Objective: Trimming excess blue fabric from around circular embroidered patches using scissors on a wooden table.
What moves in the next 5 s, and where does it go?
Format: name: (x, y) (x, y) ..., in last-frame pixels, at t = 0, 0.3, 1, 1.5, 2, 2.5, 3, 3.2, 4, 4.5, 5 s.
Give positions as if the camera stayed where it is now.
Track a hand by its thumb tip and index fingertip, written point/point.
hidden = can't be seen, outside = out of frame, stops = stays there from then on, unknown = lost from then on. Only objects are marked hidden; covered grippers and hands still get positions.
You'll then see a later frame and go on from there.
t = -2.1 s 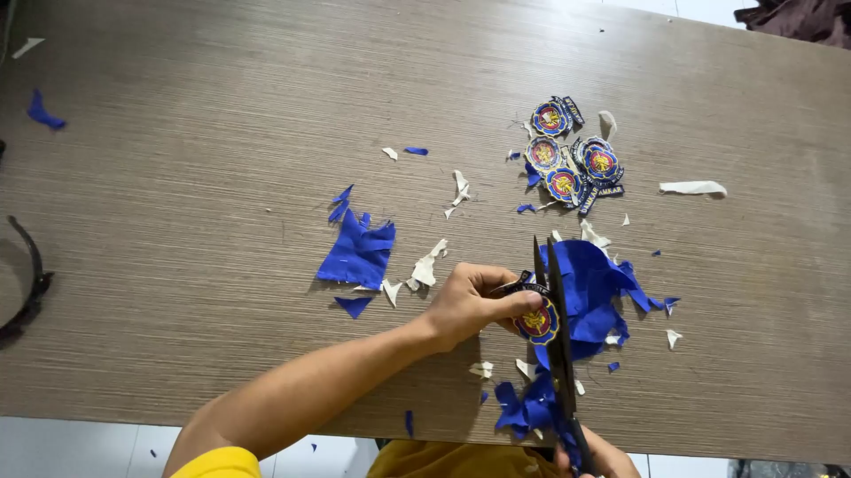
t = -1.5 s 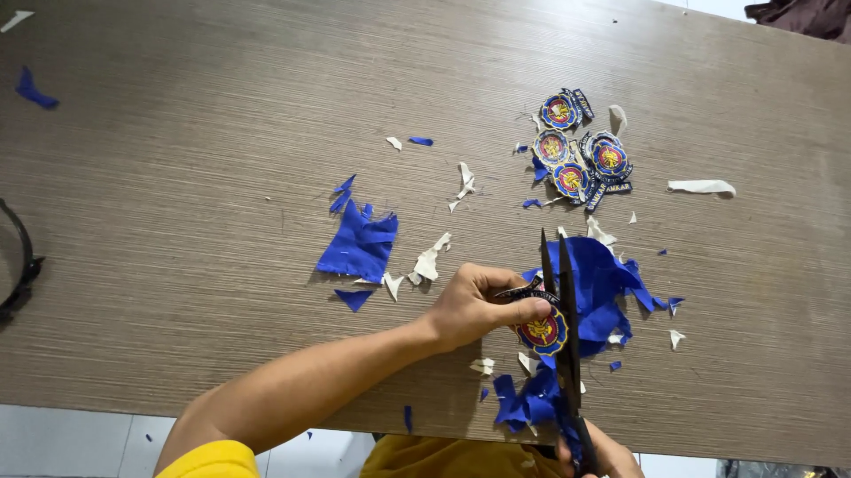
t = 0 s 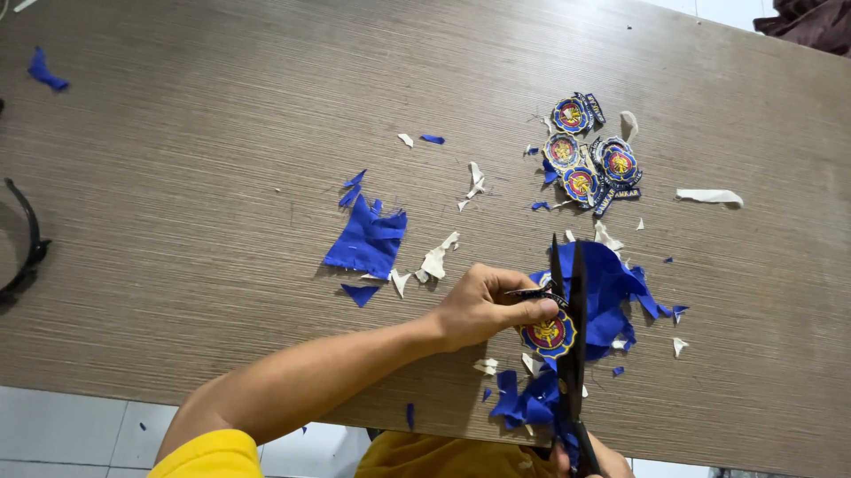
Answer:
large black scissors: (572, 365) (570, 367) (577, 370) (574, 369) (576, 372) (577, 373) (575, 371) (574, 369) (589, 381) (574, 372) (576, 371)
cut-out round embroidered patch: (547, 327) (542, 325) (542, 327) (542, 330) (544, 330) (544, 331) (540, 328) (538, 327) (529, 288) (530, 296) (529, 297)
left hand: (550, 311)/(551, 311) (550, 309)/(549, 309) (550, 311)/(553, 310) (549, 314)/(546, 315) (549, 316)/(546, 317) (551, 314)/(551, 315) (550, 314)/(549, 315) (550, 314)/(547, 314) (540, 296)/(540, 283) (546, 308)/(544, 292) (543, 311)/(544, 287)
right hand: (569, 444)/(559, 461) (581, 471)/(571, 465) (574, 422)/(570, 464) (582, 470)/(559, 451) (572, 429)/(568, 466) (574, 432)/(567, 466) (583, 471)/(568, 472) (577, 466)/(565, 465) (589, 443)/(579, 476) (590, 474)/(581, 477) (596, 474)/(585, 477)

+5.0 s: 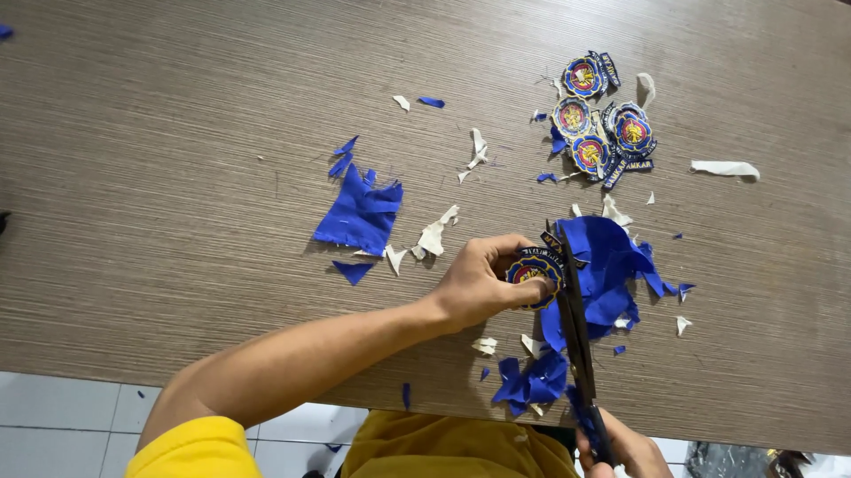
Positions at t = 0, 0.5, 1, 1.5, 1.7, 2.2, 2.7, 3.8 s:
large black scissors: (578, 349) (578, 349) (578, 348) (577, 348) (578, 347) (576, 343) (639, 314) (671, 259)
cut-out round embroidered patch: (535, 275) (534, 276) (533, 276) (532, 275) (535, 278) (535, 281) (547, 294) (554, 315)
left hand: (549, 291)/(550, 265) (548, 291)/(548, 267) (548, 289)/(547, 268) (548, 289)/(544, 269) (551, 291)/(543, 272) (554, 293)/(542, 278) (554, 301)/(549, 269) (539, 314)/(552, 314)
right hand: (596, 453)/(583, 454) (593, 450)/(584, 455) (589, 452)/(572, 439) (590, 449)/(580, 447) (594, 462)/(580, 447) (588, 434)/(572, 445) (596, 402)/(595, 408) (569, 308)/(586, 321)

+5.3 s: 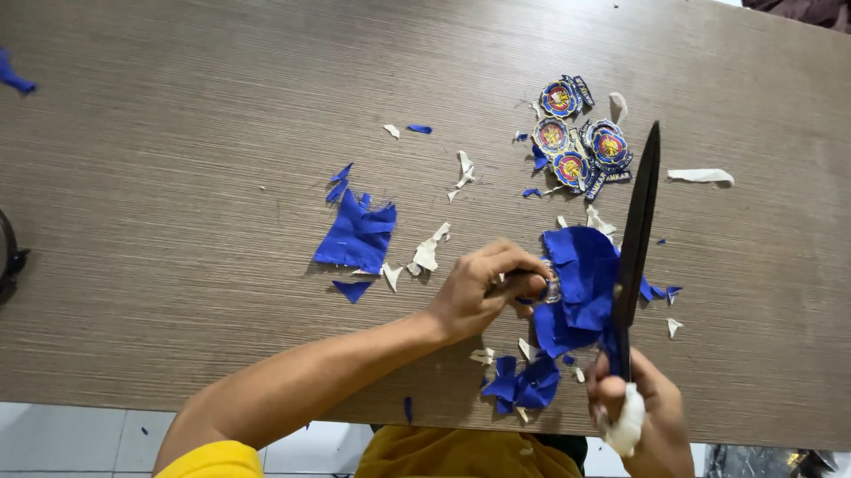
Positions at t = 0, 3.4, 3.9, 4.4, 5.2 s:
large black scissors: (626, 292) hidden (594, 368) (595, 357) (597, 336)
cut-out round embroidered patch: (519, 281) (515, 287) (513, 287) (526, 297) (531, 295)
left hand: (540, 287)/(548, 278) (538, 290)/(530, 283) (539, 288)/(533, 281) (547, 307)/(553, 295) (544, 298)/(540, 291)

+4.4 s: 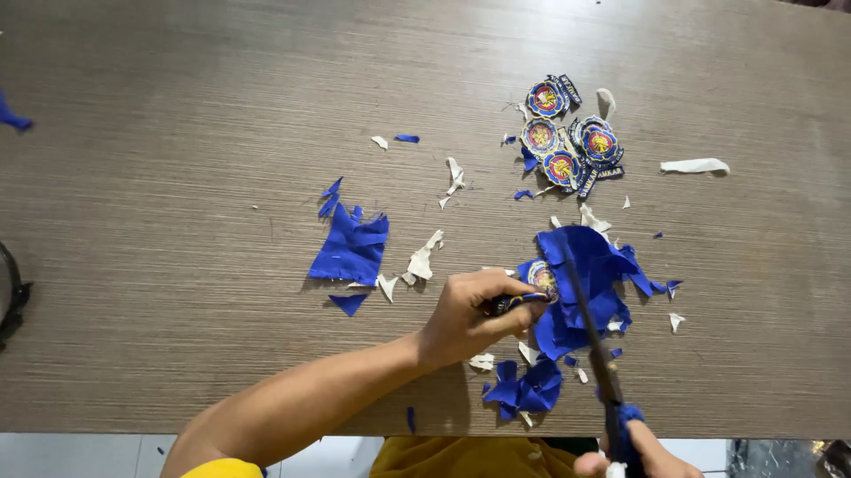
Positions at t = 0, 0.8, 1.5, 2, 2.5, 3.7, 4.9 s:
large black scissors: (595, 356) (595, 335) (584, 347) (592, 346) hidden (627, 180) (578, 187)
cut-out round embroidered patch: (516, 301) (522, 299) (521, 296) (526, 303) (534, 285) (529, 233) hidden
large blue fabric offcut: (589, 275) (589, 275) (589, 275) (589, 275) (589, 275) hidden (572, 249)
left hand: (538, 311)/(543, 299) (535, 301)/(531, 294) (520, 279)/(527, 265) (520, 286)/(534, 279) (526, 287)/(528, 251) (548, 255)/(543, 241) (540, 266)/(530, 242)

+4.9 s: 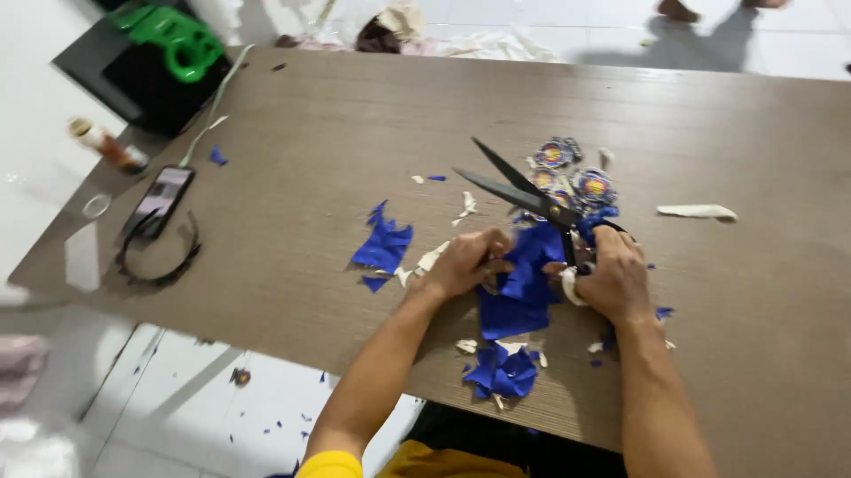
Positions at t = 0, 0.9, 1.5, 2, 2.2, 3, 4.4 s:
large black scissors: (552, 210) (647, 193) (649, 199) (601, 199) (560, 207) (583, 210) (585, 200)
blue fabric with embroidered patch: (515, 299) (503, 253) (489, 204) (525, 277) (520, 287) (527, 263) (510, 238)
large blue fabric offcut: (539, 252) (537, 225) (494, 167) (479, 186) stops
left hand: (513, 264)/(506, 245) (507, 245)/(491, 223) (484, 212)/(483, 199) (523, 265)/(531, 244) (519, 259)/(523, 248) (522, 275)/(522, 260) (517, 249)/(519, 236)
right hand: (577, 269)/(591, 241) (592, 233)/(609, 243) (594, 232)/(601, 241) (555, 257)/(571, 255) (540, 259)/(550, 261) (551, 258)/(565, 256) (536, 263)/(557, 263)

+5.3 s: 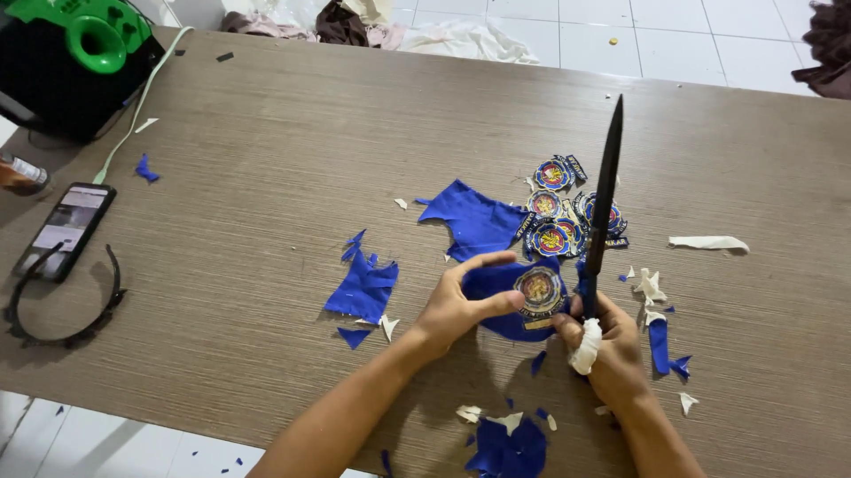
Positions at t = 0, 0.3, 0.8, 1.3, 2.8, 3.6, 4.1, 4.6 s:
large black scissors: (597, 242) (549, 258) (659, 246) (640, 245) (524, 291) (530, 291) (536, 313) (535, 315)
blue fabric with embroidered patch: (519, 297) (509, 308) (534, 323) (504, 265) (435, 220) (421, 230) (439, 244) (434, 244)
left hand: (521, 298)/(515, 260) (516, 290)/(516, 284) (516, 327)/(523, 310) (486, 272)/(481, 247) (455, 240)/(448, 222) (465, 246)/(464, 241) (483, 265)/(484, 265) (472, 253)/(472, 245)
right hand: (554, 320)/(572, 318) (534, 335)/(552, 332) (576, 305)/(602, 308) (577, 316)/(588, 318) (568, 343)/(536, 368) (555, 354)/(566, 367) (562, 374)/(573, 392) (568, 388)/(565, 391)

